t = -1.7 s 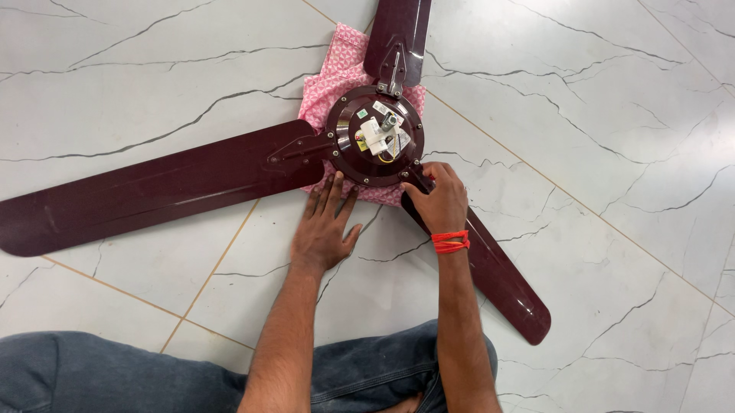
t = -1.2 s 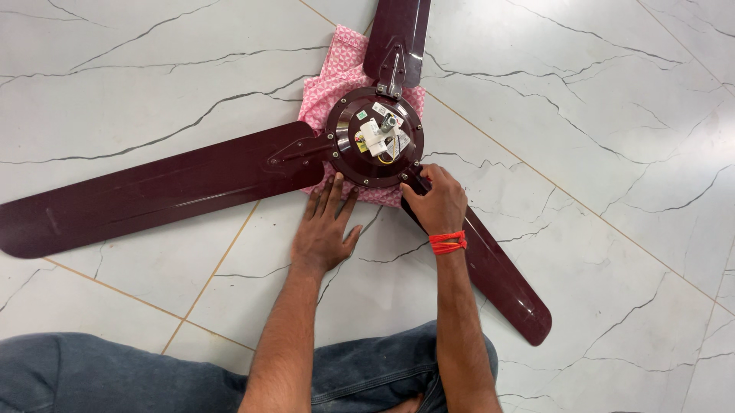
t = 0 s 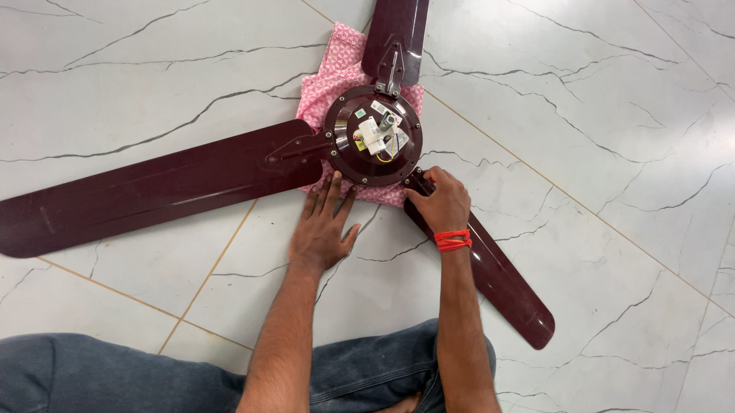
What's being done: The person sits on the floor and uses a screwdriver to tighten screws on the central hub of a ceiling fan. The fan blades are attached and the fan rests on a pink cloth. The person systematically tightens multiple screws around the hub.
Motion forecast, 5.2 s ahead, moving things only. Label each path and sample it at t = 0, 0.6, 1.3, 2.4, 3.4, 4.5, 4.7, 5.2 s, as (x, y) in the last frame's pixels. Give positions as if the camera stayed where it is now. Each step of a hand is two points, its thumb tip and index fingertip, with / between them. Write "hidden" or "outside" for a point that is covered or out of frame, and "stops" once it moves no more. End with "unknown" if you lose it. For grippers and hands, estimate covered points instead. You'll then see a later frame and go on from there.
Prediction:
small clear screwdriver with red cap: hidden (449, 169) (377, 172) (314, 177) (303, 156) (312, 155) (311, 154) (322, 150)
maroon fan blade: (493, 268) (471, 277) stops
left hand: (359, 225)/(354, 188) (360, 225)/(354, 186) (358, 224)/(347, 179) (315, 179)/(313, 167) (302, 165)/(306, 146) (308, 155)/(309, 128) (308, 155)/(318, 121) (321, 171)/(325, 142)
right hand: (407, 191)/(425, 183) (436, 170)/(446, 156) (374, 186)/(384, 187) (332, 222)/(345, 211) (312, 206)/(326, 195) stops

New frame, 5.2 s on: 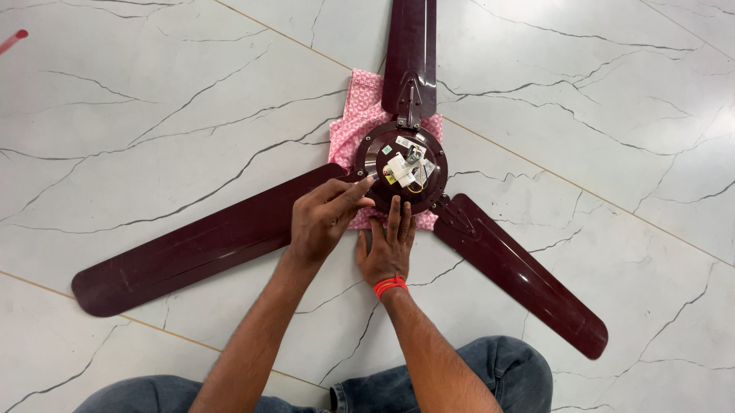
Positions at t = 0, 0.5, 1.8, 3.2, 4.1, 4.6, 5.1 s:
left hand: (370, 202)/(371, 176) (372, 197)/(367, 186) (355, 194)/(350, 180) (366, 181)/(378, 164) (378, 179)/(377, 161) (386, 185)/(382, 167) (379, 187)/(381, 173)

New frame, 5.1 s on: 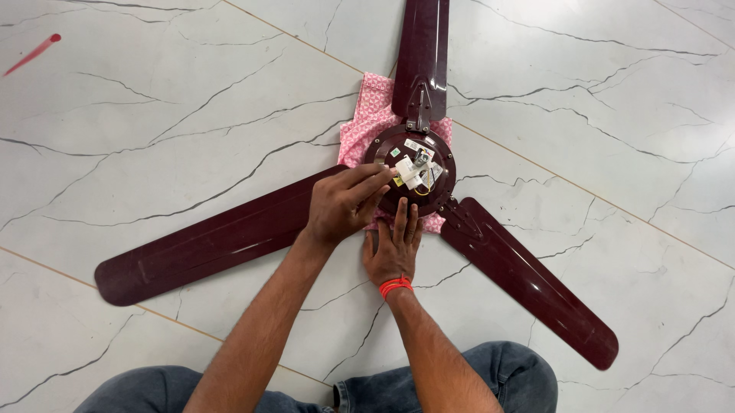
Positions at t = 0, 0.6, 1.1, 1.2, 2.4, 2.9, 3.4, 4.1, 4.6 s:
small clear screwdriver with red cap: hidden hidden hidden (381, 168) (358, 171) (364, 175) hidden hidden hidden
left hand: (389, 186)/(392, 173) (404, 188)/(402, 174) (397, 174)/(393, 164) (394, 175)/(393, 165) (353, 176)/(354, 158) (356, 179)/(359, 161) (384, 182)/(385, 159) (393, 149)/(375, 136) (364, 162)/(367, 153)

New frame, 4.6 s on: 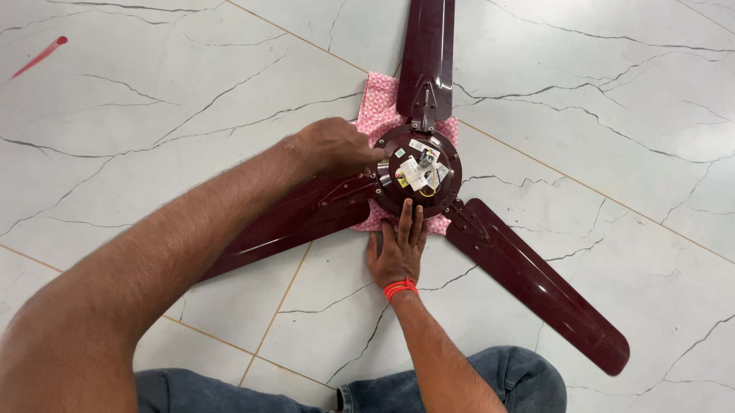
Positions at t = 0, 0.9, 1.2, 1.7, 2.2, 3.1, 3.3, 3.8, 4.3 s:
left hand: (367, 165)/(369, 155) (382, 134)/(394, 133) (391, 144)/(404, 150) (365, 166)/(371, 143) (384, 173)/(375, 157) (368, 163)/(382, 143) (383, 174)/(386, 147) (382, 172)/(391, 150) (378, 173)/(382, 158)

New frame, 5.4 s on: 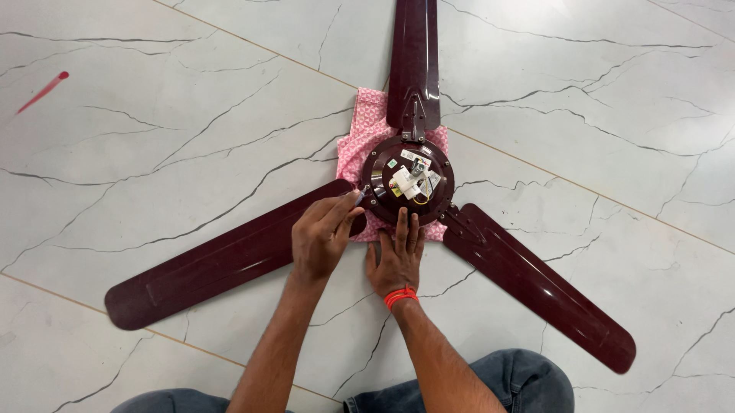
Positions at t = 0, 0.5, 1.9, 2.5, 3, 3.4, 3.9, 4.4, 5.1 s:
small clear screwdriver with red cap: (358, 197) (352, 192) (364, 203) (366, 206) (363, 202) (366, 207) (370, 213) (359, 200) (342, 220)
left hand: (361, 209)/(357, 189) (342, 201)/(344, 179) (357, 209)/(362, 189) (370, 214)/(364, 201) (368, 210)/(363, 183) (372, 218)/(366, 191) (380, 222)/(370, 210) (361, 208)/(349, 195) (325, 229)/(319, 227)

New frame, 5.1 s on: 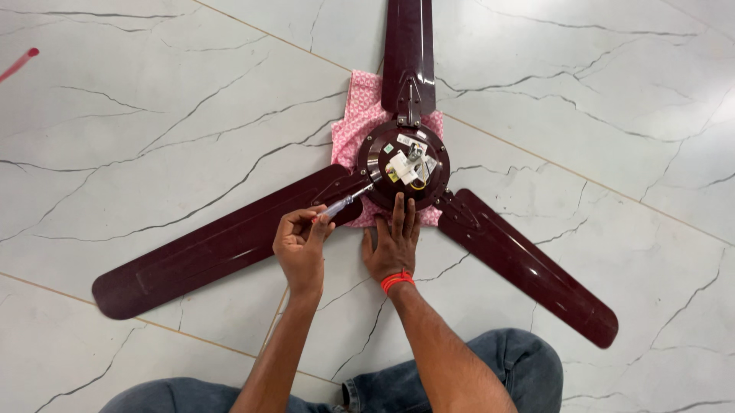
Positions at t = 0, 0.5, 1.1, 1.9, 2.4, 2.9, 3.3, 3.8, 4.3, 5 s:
small clear screwdriver with red cap: (340, 205) (368, 223) (347, 224) hidden hidden hidden (357, 149) (361, 156) hidden hidden
left hand: (323, 215)/(317, 213) (364, 229)/(358, 217) (341, 209)/(346, 196) (368, 198)/(356, 171) (366, 199)/(358, 171) (347, 145)/(354, 139) (357, 140)/(356, 123) (364, 149)/(367, 130) (380, 168)/(376, 143) (366, 172)/(364, 147)

